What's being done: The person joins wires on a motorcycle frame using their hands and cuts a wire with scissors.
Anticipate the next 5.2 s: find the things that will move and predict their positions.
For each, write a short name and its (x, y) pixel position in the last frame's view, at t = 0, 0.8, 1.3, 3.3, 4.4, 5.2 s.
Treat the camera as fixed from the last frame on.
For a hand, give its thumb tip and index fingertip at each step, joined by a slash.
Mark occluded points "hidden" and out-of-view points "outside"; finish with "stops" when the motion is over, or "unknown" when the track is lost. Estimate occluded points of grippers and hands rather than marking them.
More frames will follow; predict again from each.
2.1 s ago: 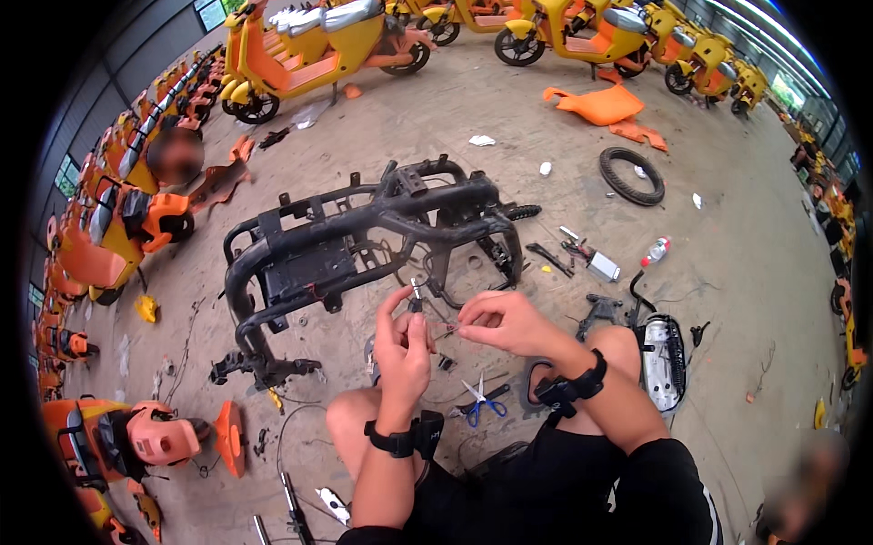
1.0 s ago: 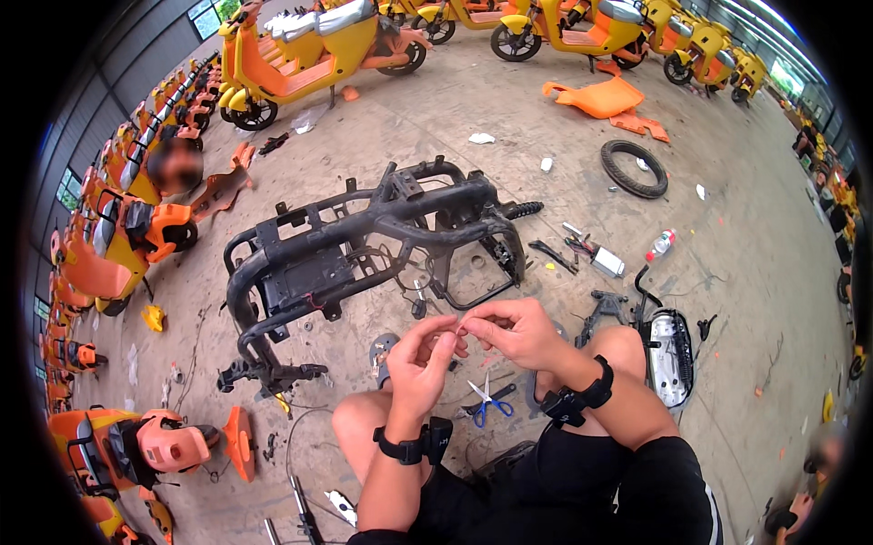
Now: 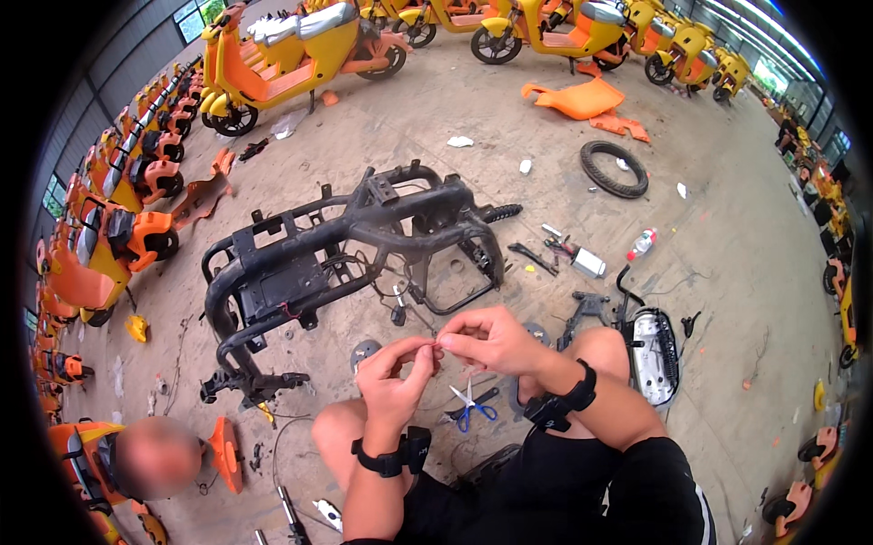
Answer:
right hand: (447, 348)/(437, 347) (440, 342)/(439, 348) (434, 350)/(437, 354) (449, 341)/(456, 316) (440, 352)/(440, 333) (440, 353)/(440, 335)

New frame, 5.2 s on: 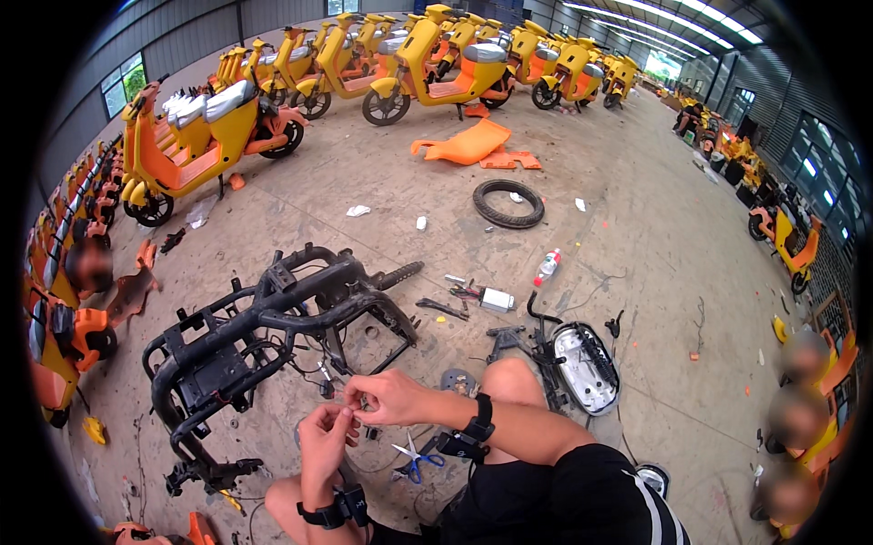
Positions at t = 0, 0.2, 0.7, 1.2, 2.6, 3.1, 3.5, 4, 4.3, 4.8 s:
thin red wire: (351, 411) (351, 412) (354, 413) (353, 416) (344, 386) (342, 400) (341, 398) (338, 392) (337, 376) (334, 398)
left hand: (349, 410)/(351, 413) (349, 412)/(352, 415) (349, 413)/(353, 419) (350, 418)/(354, 422) (343, 411)/(344, 413) (350, 409)/(340, 404) (342, 407)/(338, 404) (338, 403)/(339, 404) (324, 401)/(324, 399) (335, 402)/(347, 406)
right hand: (356, 416)/(352, 400) (358, 417)/(354, 401) (360, 419)/(353, 401) (359, 413)/(352, 401) (350, 374)/(347, 374) (344, 394)/(345, 399) (344, 393)/(346, 398) (344, 380)/(342, 383) (349, 363)/(347, 364) (339, 393)/(338, 398)

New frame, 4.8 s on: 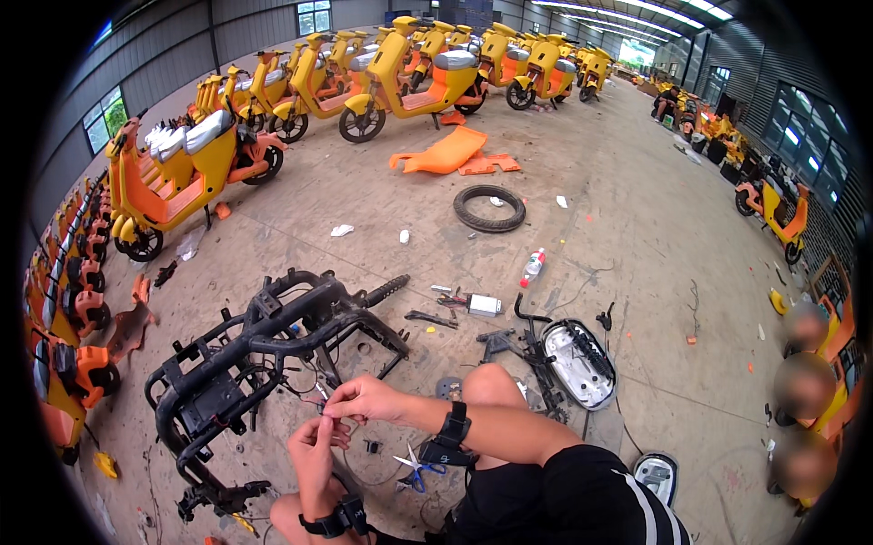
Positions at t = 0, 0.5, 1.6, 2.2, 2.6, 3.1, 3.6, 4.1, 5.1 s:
thin red wire: (325, 414) (331, 411) (342, 411) (350, 404) (349, 395) (328, 404) (346, 407) (352, 404) (338, 406)
left hand: (325, 418)/(338, 422) (337, 421)/(343, 422) (359, 438)/(354, 436) (359, 433)/(358, 434) (352, 430)/(350, 427) (336, 415)/(349, 419) (352, 424)/(355, 423) (358, 428)/(361, 425) (340, 424)/(348, 424)
right hand: (328, 410)/(329, 414) (330, 403)/(329, 408) (334, 392)/(331, 396) (342, 376)/(343, 381) (345, 358)/(346, 363) (329, 391)/(330, 398) (332, 387)/(333, 395) (339, 374)/(340, 381) (333, 388)/(333, 365)

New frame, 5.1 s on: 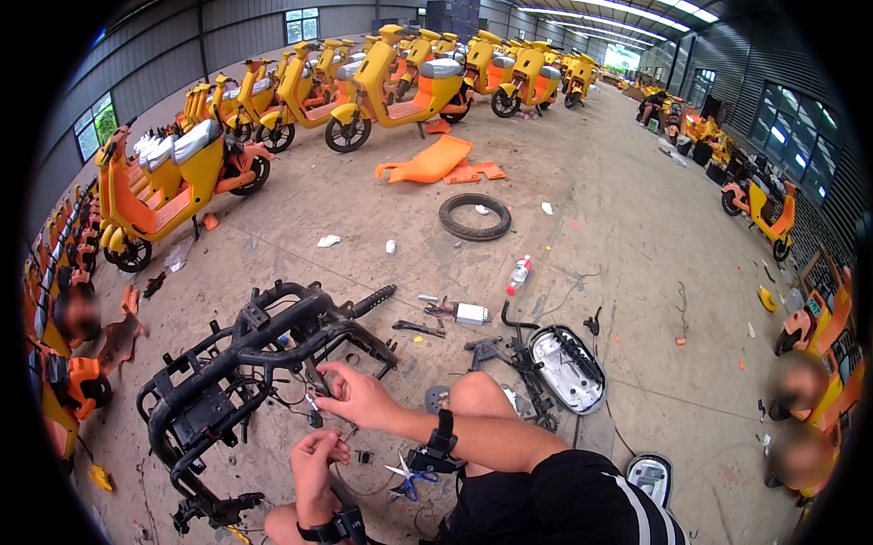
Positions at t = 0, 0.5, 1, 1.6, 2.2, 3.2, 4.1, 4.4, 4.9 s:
left hand: (331, 434)/(338, 435) (321, 433)/(328, 435) (318, 432)/(326, 430) (326, 434)/(332, 428) (328, 435)/(333, 430) (324, 432)/(315, 420) (318, 432)/(315, 427) stops
right hand: (323, 399)/(322, 376) (324, 426)/(317, 420) (331, 431)/(324, 424) (337, 433)/(323, 422) (335, 433)/(325, 425) (328, 416)/(321, 418) (330, 404)/(322, 413) (329, 406)/(326, 420) (330, 420)/(328, 427)

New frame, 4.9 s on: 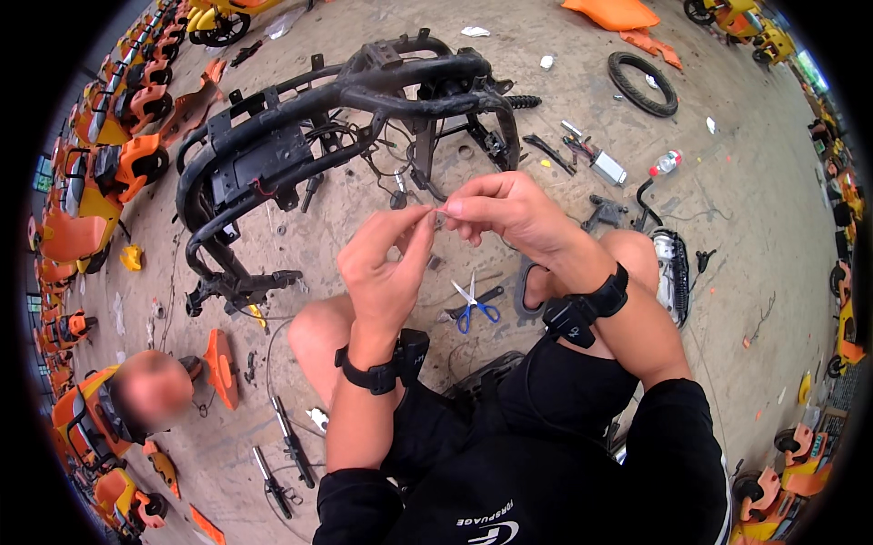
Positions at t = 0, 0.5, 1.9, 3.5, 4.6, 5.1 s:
thin red wire: (441, 210) (438, 215) (422, 206) (438, 223) (437, 235) (432, 221)
left hand: (427, 220)/(425, 211) (430, 222)/(425, 215) (419, 216)/(413, 196) (425, 220)/(426, 222) (429, 221)/(426, 224) (397, 210)/(404, 213)
right hand: (457, 205)/(445, 214) (453, 216)/(442, 217) (431, 218)/(431, 208) (454, 228)/(453, 221) (455, 240)/(461, 236) (459, 222)/(458, 223)

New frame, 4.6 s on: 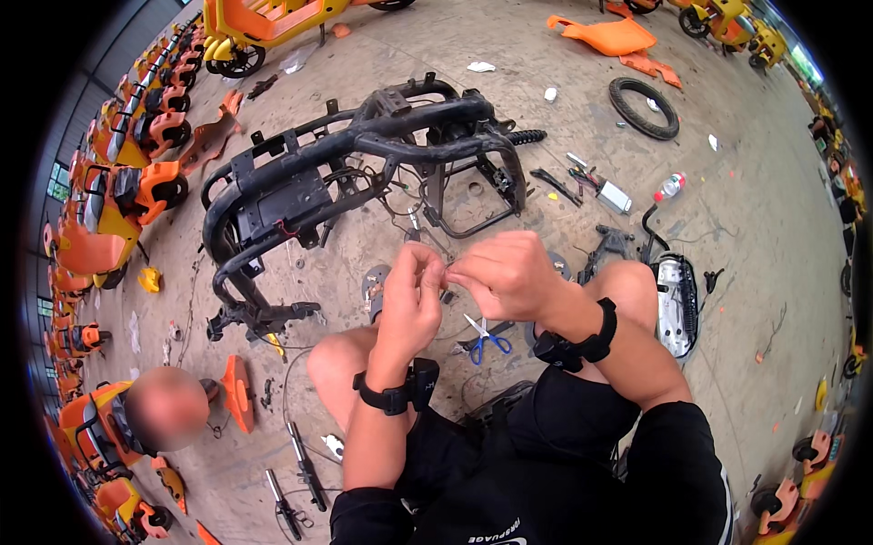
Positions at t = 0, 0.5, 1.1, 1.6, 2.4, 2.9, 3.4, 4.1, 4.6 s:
thin red wire: (446, 272) (441, 260) (459, 253) (455, 244) (450, 263) (446, 260) (445, 245) stops
left hand: (438, 260)/(436, 262) (409, 250)/(416, 253) (460, 267)/(446, 240) (447, 267)/(449, 255) (439, 274)/(444, 262) (430, 269)/(431, 256) (438, 266)/(439, 254) (426, 259)/(429, 250) (435, 264)/(432, 252)
right hand: (463, 276)/(467, 273) (465, 261)/(464, 261) (468, 224)/(460, 237) (472, 218)/(462, 230) (460, 274)/(443, 247) (460, 267)/(464, 250) (463, 243)/(476, 236) (459, 261)/(464, 262) (460, 246)/(455, 237)

